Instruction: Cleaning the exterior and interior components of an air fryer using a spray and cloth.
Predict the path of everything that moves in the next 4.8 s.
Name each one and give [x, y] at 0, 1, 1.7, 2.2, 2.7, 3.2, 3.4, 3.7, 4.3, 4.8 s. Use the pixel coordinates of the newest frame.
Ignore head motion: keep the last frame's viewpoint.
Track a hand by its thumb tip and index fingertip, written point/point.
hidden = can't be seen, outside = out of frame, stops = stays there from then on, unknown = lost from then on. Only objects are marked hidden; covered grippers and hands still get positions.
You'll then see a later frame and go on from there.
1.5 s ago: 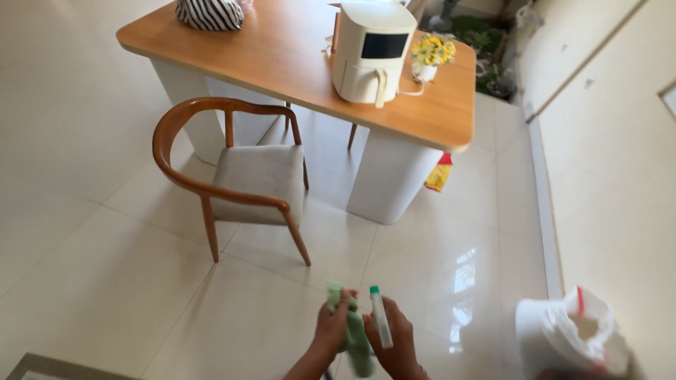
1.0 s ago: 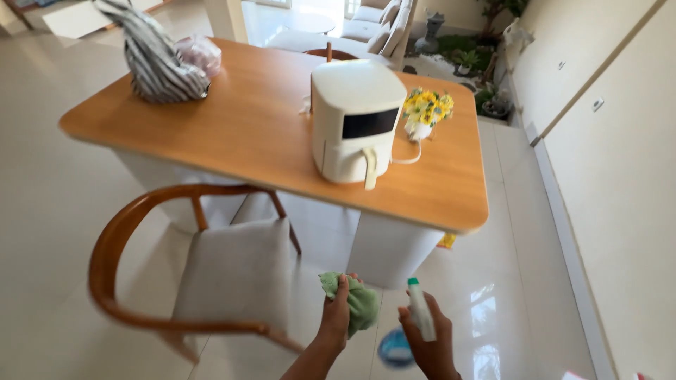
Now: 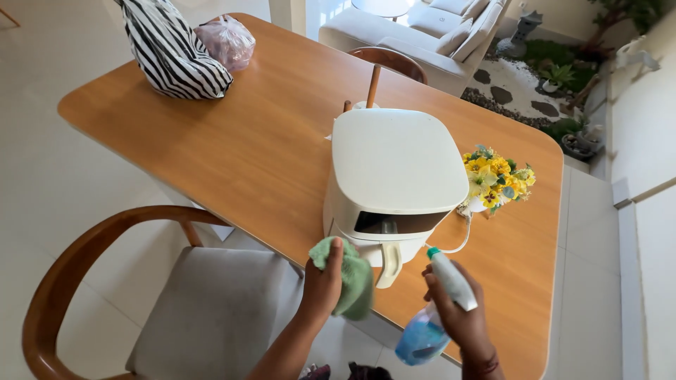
green cleaning cloth: [346, 277] [361, 250] [375, 253] [374, 252] [395, 263] [460, 271] [463, 270] [465, 276] [472, 283] [450, 279]
spray bottle with blue liquid: [433, 317] [461, 249] [464, 242] [445, 235] [472, 263] [498, 273] [509, 272] [508, 276] [520, 284] [520, 284]
left hand: [337, 240]/[354, 252] [330, 220]/[357, 216] [364, 225]/[384, 226] [366, 230]/[387, 231] [422, 256]/[426, 255] [481, 268]/[474, 267] [484, 267]/[477, 266] [483, 275]/[475, 271] [480, 290]/[478, 284] [456, 261]/[447, 263]
right hand: [429, 276]/[429, 266] [432, 203]/[436, 213] [447, 196]/[449, 204] [415, 210]/[421, 203] [469, 242]/[472, 244] [495, 260]/[510, 258] [508, 256]/[523, 256] [501, 273]/[529, 262] [469, 310]/[481, 286] [474, 282]/[468, 278]

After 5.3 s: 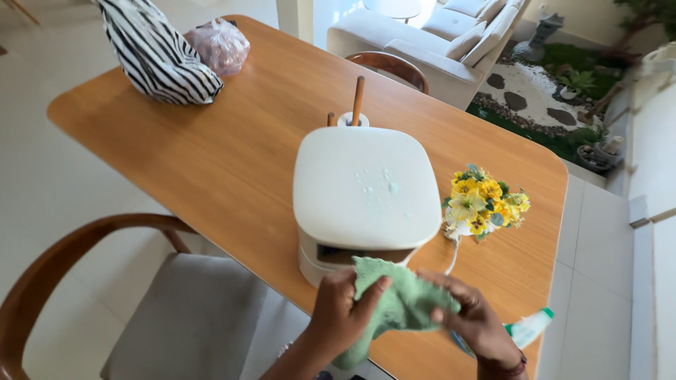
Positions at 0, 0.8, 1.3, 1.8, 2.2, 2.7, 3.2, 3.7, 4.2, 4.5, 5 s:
green cleaning cloth: [393, 303] [341, 287] [392, 257] [360, 222] [363, 225] [357, 221] [325, 207] [334, 169] [379, 161] [382, 177] [304, 174]
left hand: [387, 278]/[387, 282] [329, 239]/[328, 242] [340, 210]/[341, 209] [318, 209]/[301, 175] [323, 210]/[311, 177] [322, 223]/[315, 191] [286, 190]/[279, 161] [294, 183]/[286, 158] [307, 192]/[287, 162] [307, 185]/[293, 157] [278, 181]/[275, 158]
right hand: [438, 302]/[429, 273] [363, 337]/[368, 309] [464, 260]/[470, 245] [356, 243]/[353, 201] [359, 200]/[354, 173] [372, 210]/[360, 186] [323, 222]/[319, 197] [333, 168]/[328, 154] [381, 155]/[375, 141] [379, 208]/[391, 184] [308, 202]/[305, 181]

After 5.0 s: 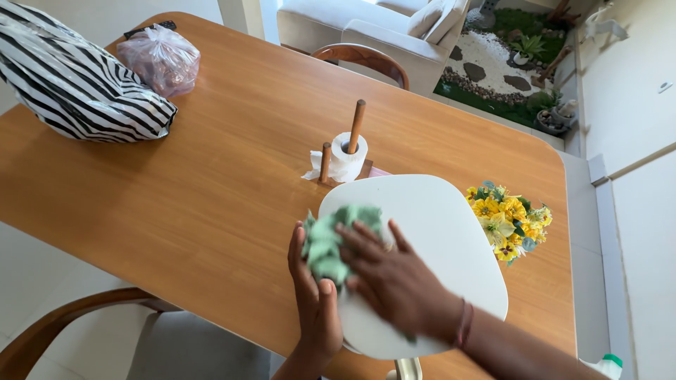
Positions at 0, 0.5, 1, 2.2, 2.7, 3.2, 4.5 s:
green cleaning cloth: [338, 245] [398, 196] [383, 274] [426, 270] [376, 273] [362, 240] [409, 175]
left hand: [321, 279]/[298, 232] [319, 306]/[292, 253] [359, 344]/[325, 275] [394, 350]/[371, 293] [372, 345]/[351, 284] [381, 312]/[352, 248] [392, 292]/[350, 234]
right hand: [354, 285]/[339, 252] [403, 226]/[405, 192] [413, 319]/[400, 274] [446, 306]/[442, 263] [387, 330]/[377, 277] [376, 270]/[362, 224] [419, 192]/[417, 165]

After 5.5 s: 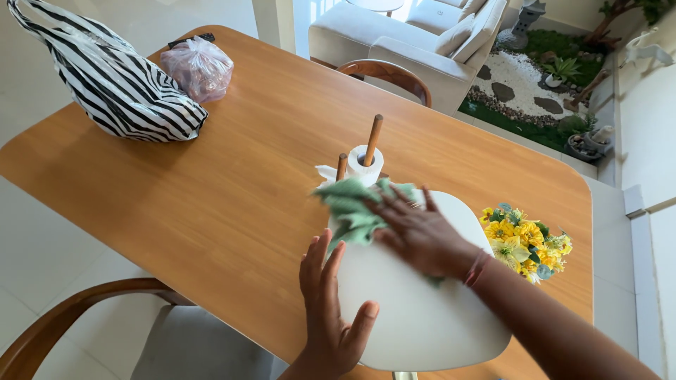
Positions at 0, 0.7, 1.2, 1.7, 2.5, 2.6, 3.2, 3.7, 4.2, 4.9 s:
green cleaning cloth: [357, 209] [484, 252] [502, 360] [407, 370] [333, 348] [330, 341] [332, 362] [453, 363] [457, 351] [468, 332]
left hand: [373, 301]/[338, 246] [358, 287]/[330, 242] [382, 349]/[335, 303] outside/[326, 337] [323, 355]/[298, 302] [320, 355]/[313, 307] [331, 379]/[330, 328] outside/[372, 361] [373, 344]/[320, 305] [380, 346]/[329, 311]
right hand: [375, 235]/[366, 195] [495, 286]/[488, 250] [458, 342]/[473, 321] [399, 358]/[399, 350] [335, 345]/[338, 322] [337, 345]/[343, 319] [340, 373]/[350, 338] outside/[444, 354] [419, 343]/[413, 340] [441, 320]/[441, 309]

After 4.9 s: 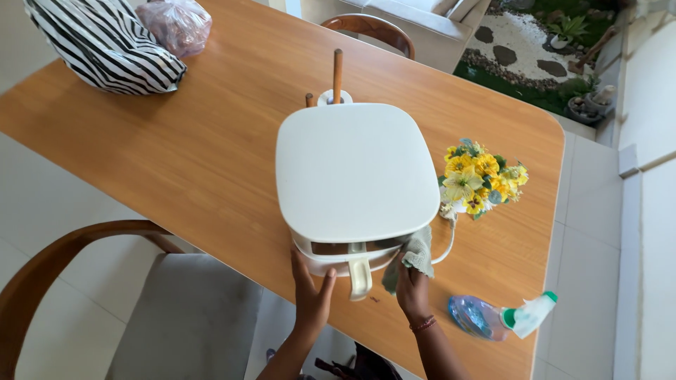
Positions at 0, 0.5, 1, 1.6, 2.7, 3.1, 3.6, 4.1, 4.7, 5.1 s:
green cleaning cloth: [412, 256] [416, 303] [414, 305] [420, 351] [420, 351] [420, 351] [424, 326] [424, 320] [419, 336] [423, 340]
spray bottle with blue liquid: [494, 319] [494, 319] [494, 319] [461, 333] [379, 343] [467, 321] [477, 294] stops
left hand: [333, 268]/[294, 244] [412, 344]/[405, 300] [417, 358]/[412, 317] [373, 341]/[350, 309] [339, 324]/[317, 290] [366, 336]/[352, 303] [416, 344]/[411, 307] [404, 335]/[407, 326] [420, 332]/[409, 317] [406, 308]/[404, 303]
right hand: [400, 257]/[401, 248] [408, 316]/[416, 303] [473, 311]/[547, 322] [464, 311]/[492, 286] [365, 320]/[380, 301] [474, 299]/[496, 293] [481, 283]/[506, 281] [441, 334]/[478, 323] [420, 335]/[411, 331] [440, 342]/[425, 325]

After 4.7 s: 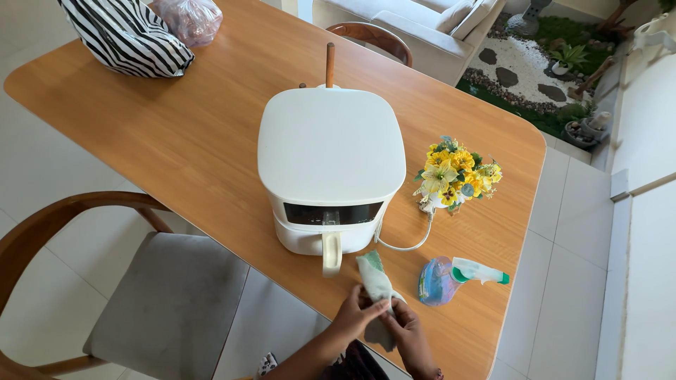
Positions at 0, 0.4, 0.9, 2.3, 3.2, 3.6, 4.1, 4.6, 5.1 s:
green cleaning cloth: [378, 296] [376, 290] [369, 288] [348, 220] [391, 215] [352, 217] [311, 210] [304, 208] [308, 211]
left hand: [385, 302]/[378, 292] [370, 273]/[371, 272] [371, 290]/[370, 283] [265, 221]/[249, 176] [256, 222]/[262, 176] [254, 221]/[255, 172] [250, 223]/[249, 173] [255, 232]/[243, 187] [262, 237]/[251, 194]
right hand: [386, 309]/[380, 307] [402, 312]/[390, 297] [378, 300]/[374, 283] [364, 227]/[372, 216] [370, 227]/[385, 217] [366, 227]/[370, 219] [312, 226]/[318, 211] [304, 224]/[315, 208] [320, 228]/[334, 208]

